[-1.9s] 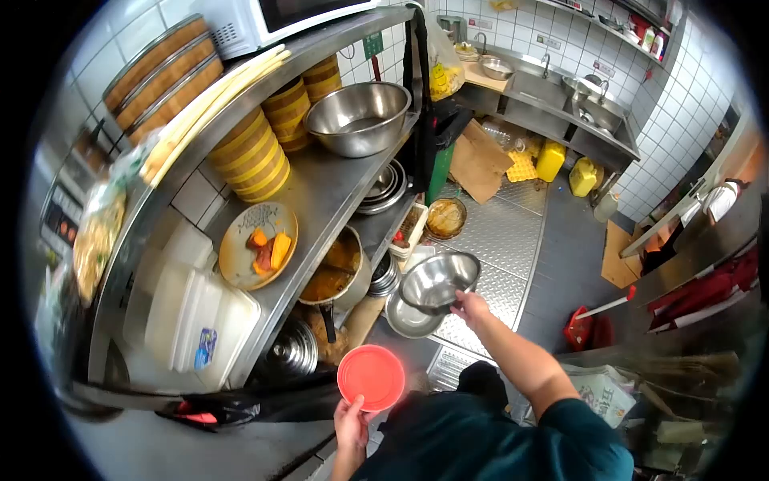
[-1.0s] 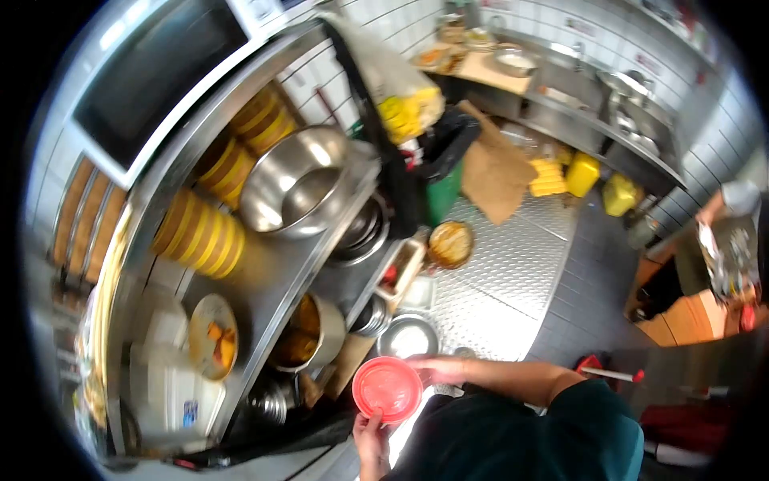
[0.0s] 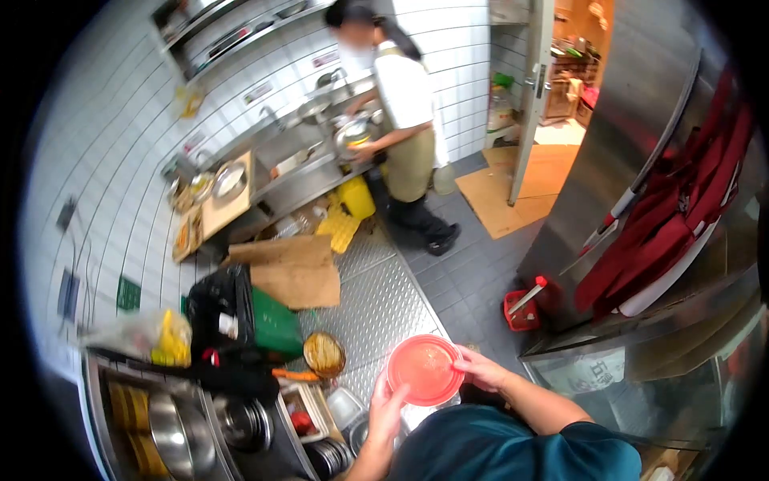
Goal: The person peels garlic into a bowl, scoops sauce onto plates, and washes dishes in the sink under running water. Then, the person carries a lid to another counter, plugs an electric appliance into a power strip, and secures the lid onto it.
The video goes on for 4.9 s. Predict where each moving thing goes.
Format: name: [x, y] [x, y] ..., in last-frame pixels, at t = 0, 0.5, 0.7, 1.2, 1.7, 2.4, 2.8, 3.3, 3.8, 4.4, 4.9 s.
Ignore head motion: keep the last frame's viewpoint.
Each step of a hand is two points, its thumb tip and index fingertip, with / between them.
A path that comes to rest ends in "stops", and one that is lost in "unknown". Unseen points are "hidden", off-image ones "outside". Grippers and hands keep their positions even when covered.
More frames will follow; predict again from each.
red plastic lid: [425, 369] [526, 231] [534, 209] [540, 188] [546, 214] [530, 252] [542, 227] [493, 211] [376, 261] [256, 427] [247, 460]
white round container: hidden hidden hidden hidden hidden [527, 213] [525, 201] [484, 232] [392, 285] [285, 434] [264, 466]
small yellow dish: hidden hidden hidden [670, 98] [670, 98] [671, 88] [599, 53] [391, 218] [306, 458] outside outside
left hand: [407, 385]/[395, 364] [478, 222]/[471, 221] [490, 176]/[484, 177] [533, 121]/[533, 117] [607, 76]/[612, 71] [662, 83]/[666, 85] [589, 61]/[590, 57] [391, 228]/[391, 223] [320, 461]/[319, 462] outside outside/[241, 472]
right hand: [454, 362]/[441, 350] [543, 233]/[540, 225] [549, 207]/[551, 203] [551, 168]/[555, 179] [552, 185]/[559, 198] [531, 220]/[536, 239] [551, 212]/[553, 223] [512, 207]/[500, 214] [400, 244]/[390, 252] [257, 408]/[262, 410] [226, 437]/[235, 438]

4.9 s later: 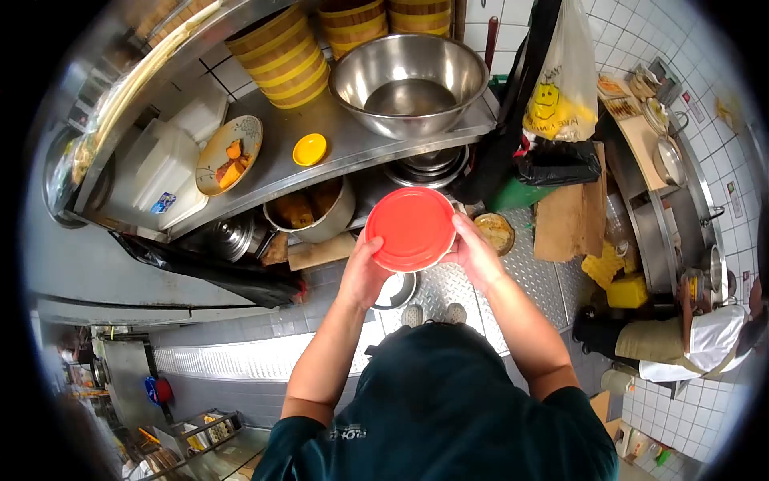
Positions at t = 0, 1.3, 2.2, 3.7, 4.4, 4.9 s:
red plastic lid: [411, 228] [380, 190] [345, 160] [269, 181] stops
white round container: [411, 269] [408, 228] [372, 183] [413, 213] [381, 192] [335, 159]
metal spoon: hidden hidden hidden [409, 225] [377, 188] [327, 161]
left hand: [381, 236]/[387, 214] [403, 239]/[399, 212] [360, 194]/[360, 174] [295, 206]/[289, 199] [356, 212]/[353, 212] [296, 185]/[303, 173]
right hand: [455, 218]/[442, 210] [428, 204]/[423, 184] [376, 175]/[385, 163] [434, 233]/[430, 211] [409, 201]/[410, 170] [363, 171]/[368, 135]

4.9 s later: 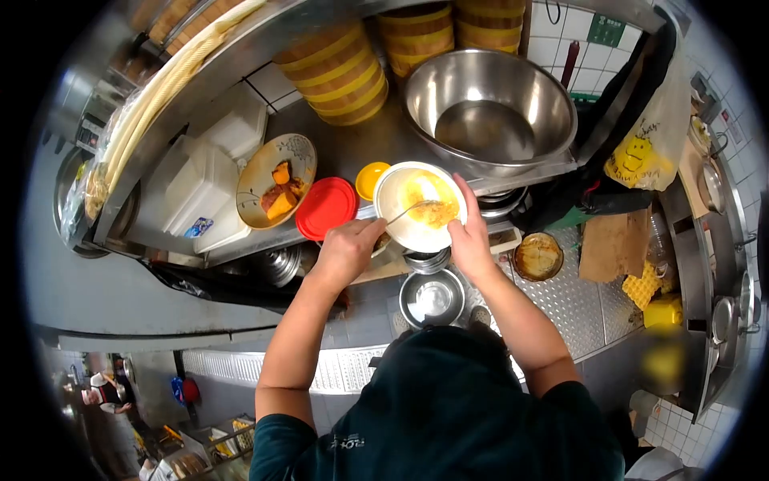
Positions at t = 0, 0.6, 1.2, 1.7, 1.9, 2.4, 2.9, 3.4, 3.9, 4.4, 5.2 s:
white round container: [419, 206] [350, 165] [346, 156] [353, 156] [353, 155] [360, 158] [357, 163] [353, 164] [349, 164] [352, 159] [356, 153]
metal spoon: [411, 209] [339, 166] [333, 168] [323, 164] [329, 161] [341, 170] [341, 176] [335, 169] [341, 182] [337, 176] [344, 191]
left hand: [373, 236]/[383, 224] [321, 201]/[325, 181] [330, 195]/[330, 184] [318, 199]/[316, 179] [325, 192]/[324, 173] [330, 204]/[332, 184] [336, 207]/[336, 186] [333, 205]/[331, 185] [337, 217]/[340, 198] [332, 218]/[333, 192] [335, 236]/[337, 211]
right hand: [452, 223]/[457, 180] [380, 178]/[374, 133] [374, 167]/[365, 126] [378, 162]/[381, 124] [378, 163]/[383, 123] [387, 165]/[389, 125] [387, 171]/[382, 130] [385, 172]/[377, 133] [379, 173]/[367, 135] [382, 171]/[370, 133] [387, 165]/[379, 126]

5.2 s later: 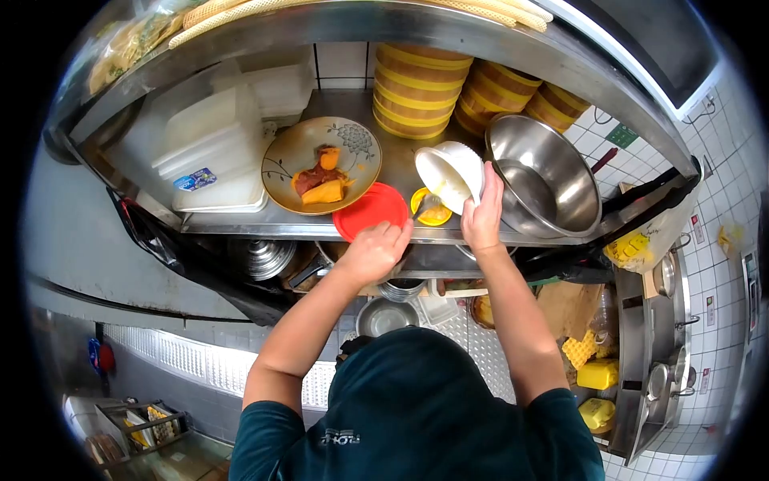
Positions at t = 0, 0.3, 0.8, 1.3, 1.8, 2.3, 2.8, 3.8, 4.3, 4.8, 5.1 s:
red plastic lid: [369, 210] [369, 210] [369, 210] [369, 210] [381, 217] [442, 328] [564, 394] [666, 327] [674, 297] [666, 280] [661, 255]
white round container: [451, 176] [452, 172] [456, 168] [475, 193] [491, 320] [512, 384] [537, 455] [622, 421] [645, 415] [649, 406] [651, 386]
metal spoon: [423, 207] [427, 201] [425, 212] [470, 196] [493, 328] [547, 402] [574, 464] [657, 398] [675, 392] [679, 387] [681, 371]
left hand: [395, 248]/[409, 223] [401, 245]/[416, 217] [397, 250]/[416, 224] [452, 221]/[452, 205] [374, 260]/[374, 240] [410, 359]/[422, 349] [545, 401]/[549, 394] [661, 319]/[657, 318] [671, 294]/[669, 294] [666, 279]/[663, 278] [664, 257]/[660, 253]
right hand: [475, 199]/[489, 163] [477, 195]/[491, 159] [479, 189]/[500, 156] [493, 213]/[505, 197] [505, 339]/[502, 329] [546, 421]/[549, 415] [566, 477]/[566, 473] [652, 412]/[646, 412] [671, 406]/[666, 405] [676, 399]/[672, 398] [680, 382]/[676, 381]

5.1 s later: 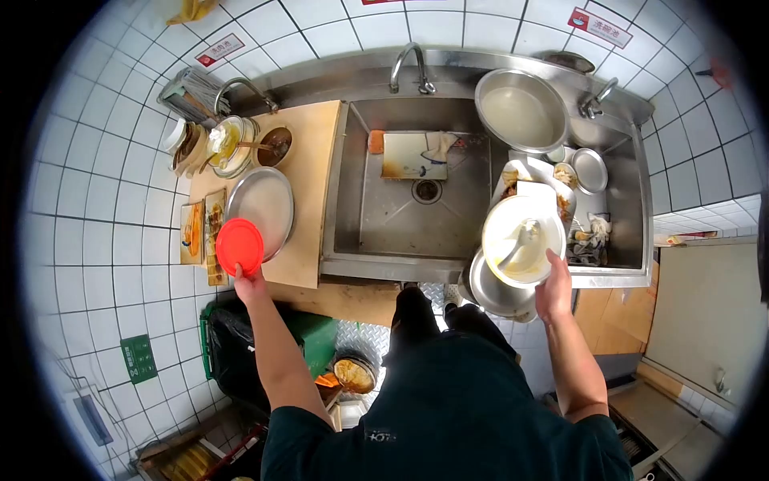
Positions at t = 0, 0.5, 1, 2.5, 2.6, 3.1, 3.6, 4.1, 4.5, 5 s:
red plastic lid: [239, 247] [315, 244] [363, 190] [401, 153] [402, 149] [392, 123] [395, 157] [402, 127] [389, 136] [382, 142]
white round container: [524, 240] [415, 171] [410, 140] stops
metal spoon: [519, 244] [412, 171] [393, 124] hidden hidden hidden hidden hidden hidden hidden
blue-edged dishcloth: [437, 147] [437, 147] [437, 147] [437, 138] [443, 144] [419, 126] [391, 126] [409, 127] [423, 129] [383, 118]
left hand: [235, 262]/[236, 254] [292, 252]/[294, 249] [346, 195]/[347, 190] [386, 149]/[390, 148] [389, 146]/[389, 143] [393, 131]/[391, 124] [390, 139]/[396, 137] [401, 138]/[401, 117] [379, 133]/[379, 128] [385, 137]/[389, 130]
right hand: [550, 251]/[542, 240] [432, 176]/[434, 180] [428, 101]/[441, 92] [437, 146]/[434, 137] [443, 149]/[444, 144] [409, 132]/[412, 130] [398, 131]/[394, 124] [409, 121]/[404, 122] [411, 127]/[411, 126] [383, 121]/[388, 105]

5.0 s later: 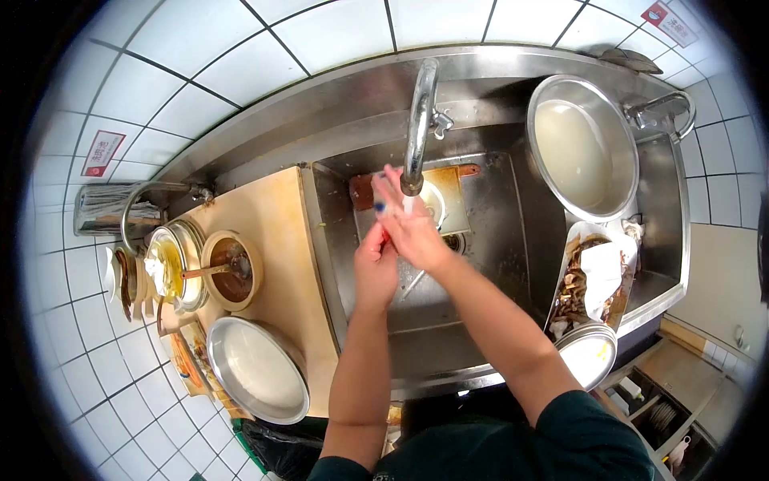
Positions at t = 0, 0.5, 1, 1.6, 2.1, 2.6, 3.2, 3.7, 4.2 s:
red plastic lid: [387, 228] [402, 227] [382, 208] [283, 207] stops
metal spoon: hidden hidden hidden hidden hidden [411, 209] [404, 217] [394, 233] [367, 234]
blue-edged dishcloth: [383, 202] [387, 180] [431, 219] [387, 213] [457, 209] [430, 201] [411, 203] [394, 217] [413, 221]
left hand: [397, 235]/[397, 218] [388, 239]/[389, 217] [369, 235]/[364, 219] [316, 237]/[304, 218] [410, 208]/[405, 205] [424, 223]/[429, 233] [409, 236]/[403, 225] [399, 246]/[397, 242] [368, 250]/[380, 258]
right hand: [385, 210]/[386, 176] [395, 187]/[384, 164] [437, 210]/[428, 199] [403, 194]/[379, 190] [464, 201]/[451, 197] [421, 209]/[422, 192] [414, 191]/[412, 185] [395, 206]/[399, 188] [415, 207]/[408, 202]

